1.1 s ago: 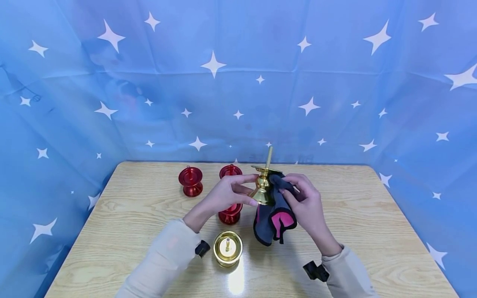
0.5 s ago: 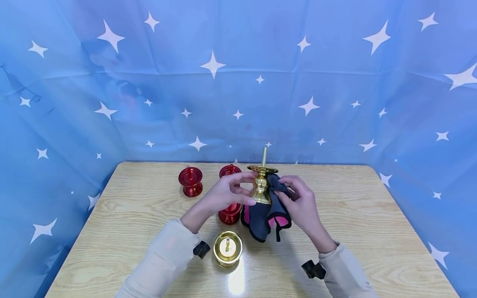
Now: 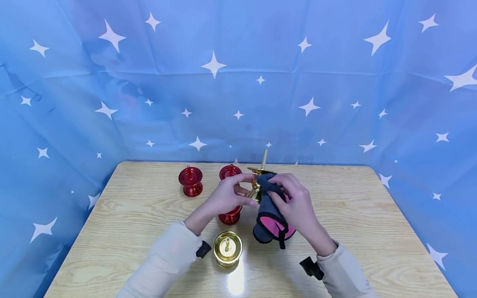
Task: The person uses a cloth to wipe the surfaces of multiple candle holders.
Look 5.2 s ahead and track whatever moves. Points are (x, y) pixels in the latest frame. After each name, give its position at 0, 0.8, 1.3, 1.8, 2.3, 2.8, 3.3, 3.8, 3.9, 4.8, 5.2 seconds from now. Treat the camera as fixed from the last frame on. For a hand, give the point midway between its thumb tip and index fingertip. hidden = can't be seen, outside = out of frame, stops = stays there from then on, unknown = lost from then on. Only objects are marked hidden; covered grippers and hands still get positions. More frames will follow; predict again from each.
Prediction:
left hand: (263, 189) (261, 190) (261, 190) (262, 190) (264, 187) (263, 190) (264, 190) (258, 185) (259, 185) (260, 174) (262, 177)
right hand: (276, 188) (281, 189) (279, 187) (281, 188) (283, 187) (278, 189) (281, 189) (283, 190) (284, 190) (284, 192) (286, 195)

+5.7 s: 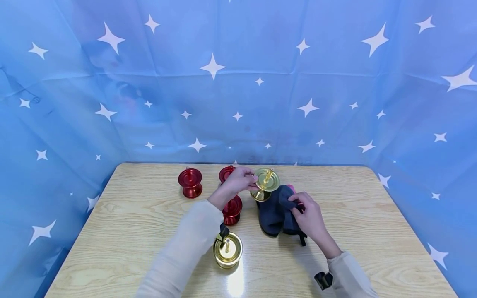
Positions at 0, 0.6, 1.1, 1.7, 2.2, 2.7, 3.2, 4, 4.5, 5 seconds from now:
red candle holder: (225, 175) (225, 175) (225, 175) (225, 175) (225, 175) (225, 175) (225, 175) (225, 175) (229, 177) (230, 164)
gray and pink cloth: (279, 212) (287, 214) (287, 213) (297, 215) (310, 215) (310, 215) (309, 215) (309, 215) (307, 215) (306, 208)
left hand: (264, 177) (267, 183) (265, 183) (262, 183) (263, 184) (266, 180) (260, 159) (226, 172) (226, 176) (228, 161)
right hand: (296, 204) (309, 218) (310, 218) (330, 219) (341, 222) (340, 222) (341, 222) (341, 222) (336, 216) (329, 194)

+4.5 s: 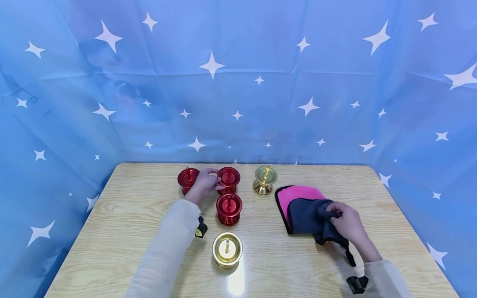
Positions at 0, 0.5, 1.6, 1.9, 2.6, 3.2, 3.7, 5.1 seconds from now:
red candle holder: (228, 180) (229, 168) (260, 187) (260, 188) (263, 193) (259, 189) (260, 190) (259, 195)
gray and pink cloth: (308, 214) (307, 208) (279, 188) (277, 189) (276, 194) stops
left hand: (225, 176) (228, 161) (263, 181) (264, 185) (268, 189) (262, 186) (264, 187) (262, 193)
right hand: (336, 216) (330, 194) (289, 199) (286, 195) (281, 193) stops

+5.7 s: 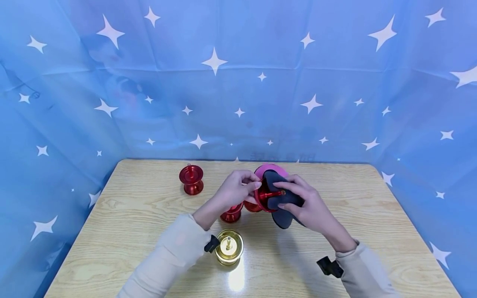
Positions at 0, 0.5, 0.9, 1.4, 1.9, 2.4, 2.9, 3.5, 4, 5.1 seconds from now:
gray and pink cloth: (279, 193) (276, 195) (277, 198) (292, 193) (276, 199) (275, 193) (276, 205) (276, 200) (272, 205) (271, 211)
right hand: (283, 196) (277, 202) (279, 203) (303, 185) (283, 199) (284, 200) (283, 198) (283, 193) (281, 197) (280, 197)

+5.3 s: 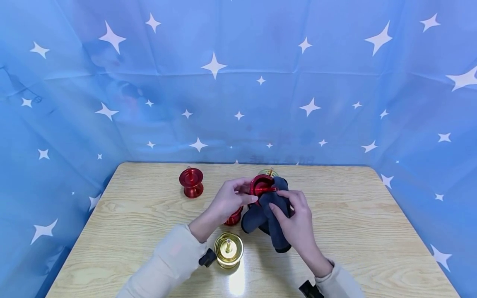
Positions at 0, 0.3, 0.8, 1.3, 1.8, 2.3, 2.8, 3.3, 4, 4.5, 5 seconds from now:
red candle holder: (259, 190) (258, 196) (258, 210) (254, 193) (255, 191) (259, 209) (250, 190) (254, 187) (256, 185) (256, 184) (258, 187)
gray and pink cloth: (269, 213) (273, 207) (268, 196) (269, 214) (267, 214) (264, 193) (282, 203) (271, 213) (272, 208) (272, 206) (268, 213)
left hand: (264, 189) (262, 194) (260, 201) (257, 187) (258, 190) (262, 197) (247, 179) (254, 177) (259, 183) stops
right hand: (279, 200) (280, 197) (274, 202) (275, 202) (275, 202) (277, 199) (294, 195) (280, 200) (282, 193) (278, 191) (276, 195)

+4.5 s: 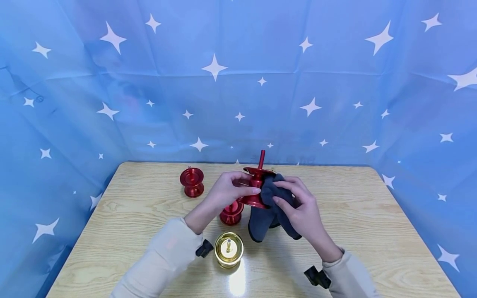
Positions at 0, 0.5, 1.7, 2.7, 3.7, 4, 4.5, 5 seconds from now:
left hand: (263, 185) (262, 186) (259, 189) (261, 194) (260, 192) (261, 194) (260, 195) (255, 190)

